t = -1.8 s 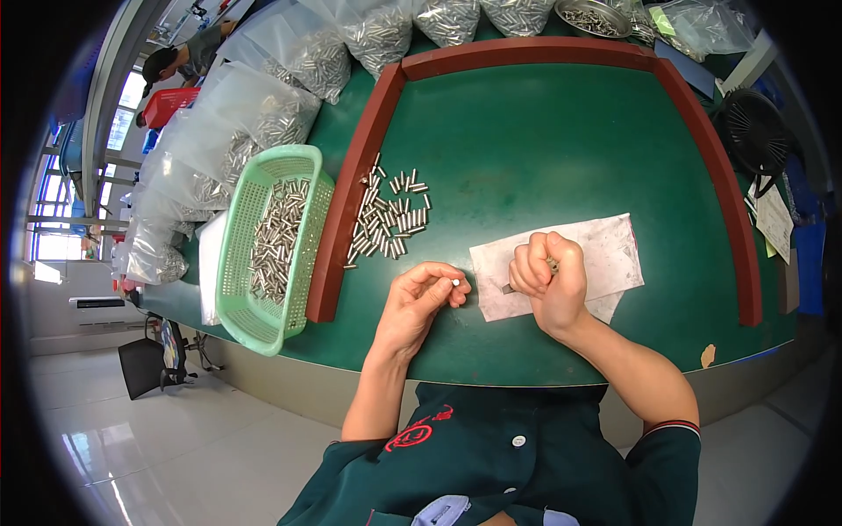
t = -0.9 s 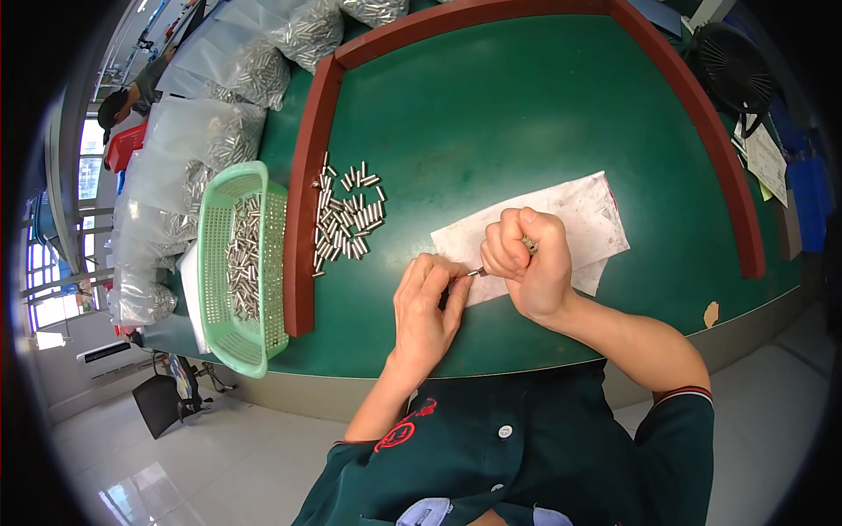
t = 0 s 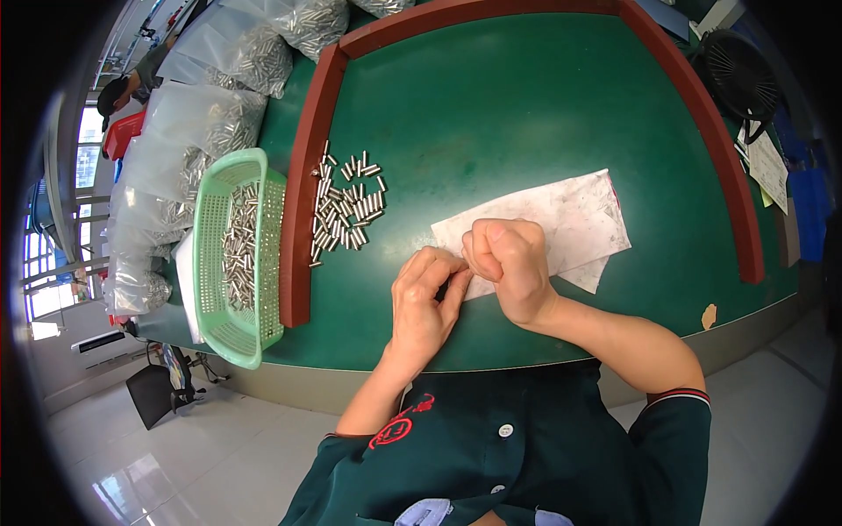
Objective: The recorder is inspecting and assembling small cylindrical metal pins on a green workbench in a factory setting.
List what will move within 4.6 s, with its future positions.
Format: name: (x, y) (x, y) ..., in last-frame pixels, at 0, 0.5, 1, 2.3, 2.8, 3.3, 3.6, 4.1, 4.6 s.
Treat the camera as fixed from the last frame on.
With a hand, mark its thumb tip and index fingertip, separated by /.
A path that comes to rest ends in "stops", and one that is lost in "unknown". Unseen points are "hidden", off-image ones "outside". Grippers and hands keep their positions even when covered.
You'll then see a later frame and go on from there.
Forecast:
small silver metal pin: (470, 271) (385, 270) hidden hidden hidden hidden hidden hidden hidden
small silver metal pin: hidden hidden hidden (459, 232) (461, 232) (450, 221) (471, 266) stops
left hand: (463, 273)/(457, 271) (367, 264)/(388, 255) (365, 224)/(360, 221) (448, 243)/(444, 239) (451, 242)/(444, 243) (434, 230)/(430, 236) (457, 276)/(452, 273) stops
right hand: (485, 234)/(494, 271) (507, 223)/(519, 265) (507, 216)/(517, 262) stops

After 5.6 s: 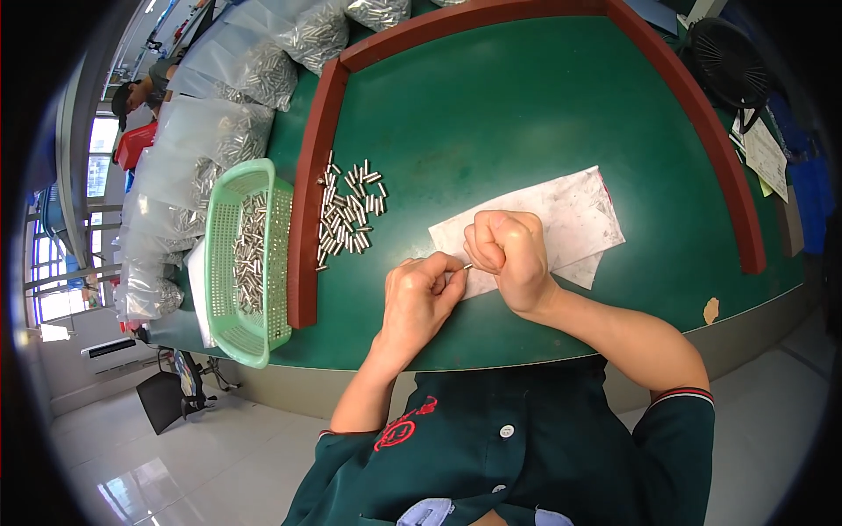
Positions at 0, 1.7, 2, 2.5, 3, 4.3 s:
small silver metal pin: hidden (397, 217) (407, 218) (420, 243) (461, 274) (407, 255)
small silver metal pin: hidden hidden hidden (422, 246) (469, 279) (468, 282)
left hand: (456, 274)/(450, 278) (388, 226)/(380, 235) (400, 230)/(396, 220) (415, 252)/(413, 240) (455, 286)/(449, 281) (394, 255)/(422, 263)
right hand: (487, 222)/(502, 262) (500, 208)/(513, 252) (501, 205)/(512, 252) (497, 211)/(512, 253) (494, 213)/(510, 252) unknown

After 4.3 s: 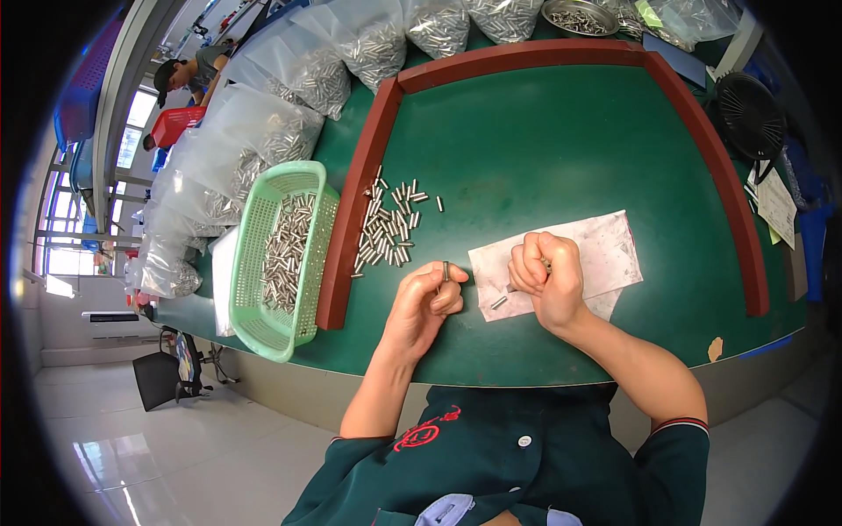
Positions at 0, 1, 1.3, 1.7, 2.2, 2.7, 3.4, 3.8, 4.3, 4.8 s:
small metal scraping tool: hidden (530, 279) (529, 280) (534, 276) (539, 272) (545, 267) (544, 265) (545, 265) (536, 270) (531, 270)
small silver metal pin: (439, 203) (439, 203) (439, 203) (439, 203) (439, 203) (439, 203) (439, 203) (439, 209) (501, 281) (503, 281)
left hand: (434, 269)/(459, 279) (491, 304)/(488, 301) (492, 304)/(488, 301) (493, 305)/(487, 303) (493, 305)/(486, 306) (487, 304)/(479, 297) (429, 231)/(429, 240) (433, 216)/(431, 210) (489, 287)/(482, 290) (488, 289)/(483, 290)

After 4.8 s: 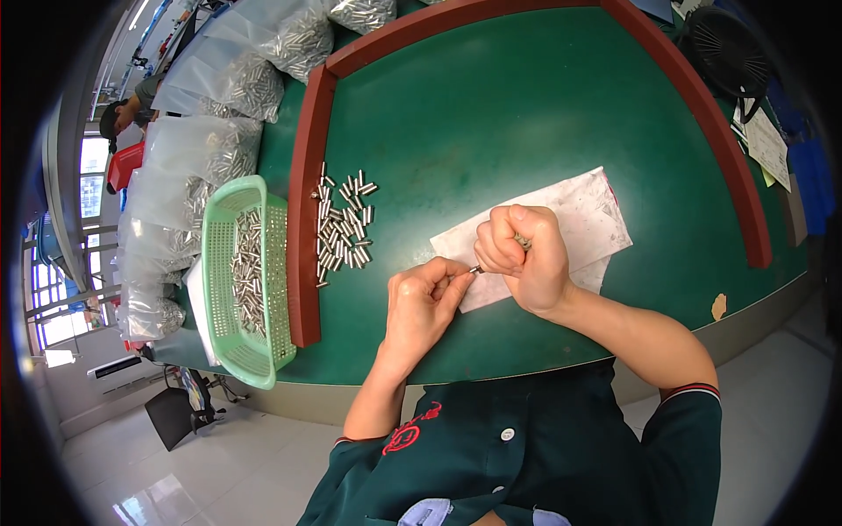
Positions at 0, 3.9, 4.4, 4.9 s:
small silver metal pin: (474, 270) (474, 274) (423, 276) (413, 270)
left hand: (462, 276)/(456, 277) (465, 284)/(459, 284) (414, 279)/(425, 269) (409, 264)/(434, 252)

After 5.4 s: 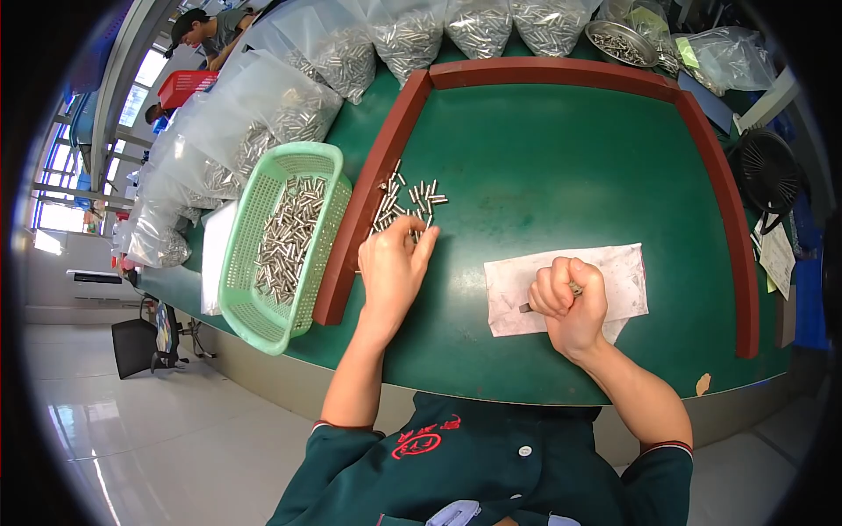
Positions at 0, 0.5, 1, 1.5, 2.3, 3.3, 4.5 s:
small metal scraping tool: (550, 299) (548, 297) (554, 294) (550, 294) hidden (567, 291) (544, 293)
small silver metal pin: hidden hidden (504, 302) (505, 303) (503, 301) (485, 291) (504, 303)
left hand: (429, 234)/(416, 236) (489, 272)/(485, 268) (493, 308)/(491, 302) (492, 308)/(490, 302) (496, 307)/(492, 300) (474, 287)/(484, 289) (493, 306)/(489, 302)
right hand: (567, 261)/(568, 303) (563, 258)/(565, 300) (571, 256)/(571, 299) (567, 256)/(562, 301) (554, 270)/(554, 305) (591, 249)/(586, 293) (563, 257)/(560, 300)

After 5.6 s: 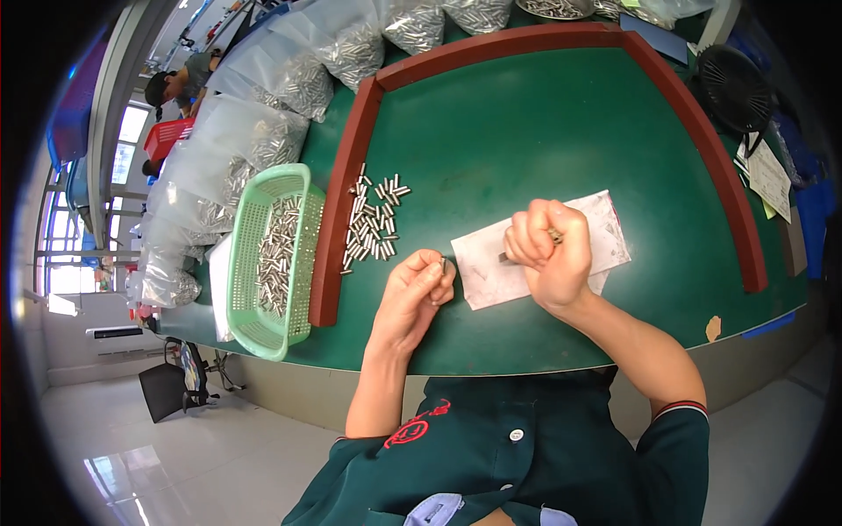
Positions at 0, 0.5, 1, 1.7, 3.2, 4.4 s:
left hand: (443, 267)/(443, 268) (351, 246)/(371, 246) (335, 211)/(326, 205) (402, 193)/(399, 191) (479, 281)/(477, 272) (480, 279)/(480, 270)

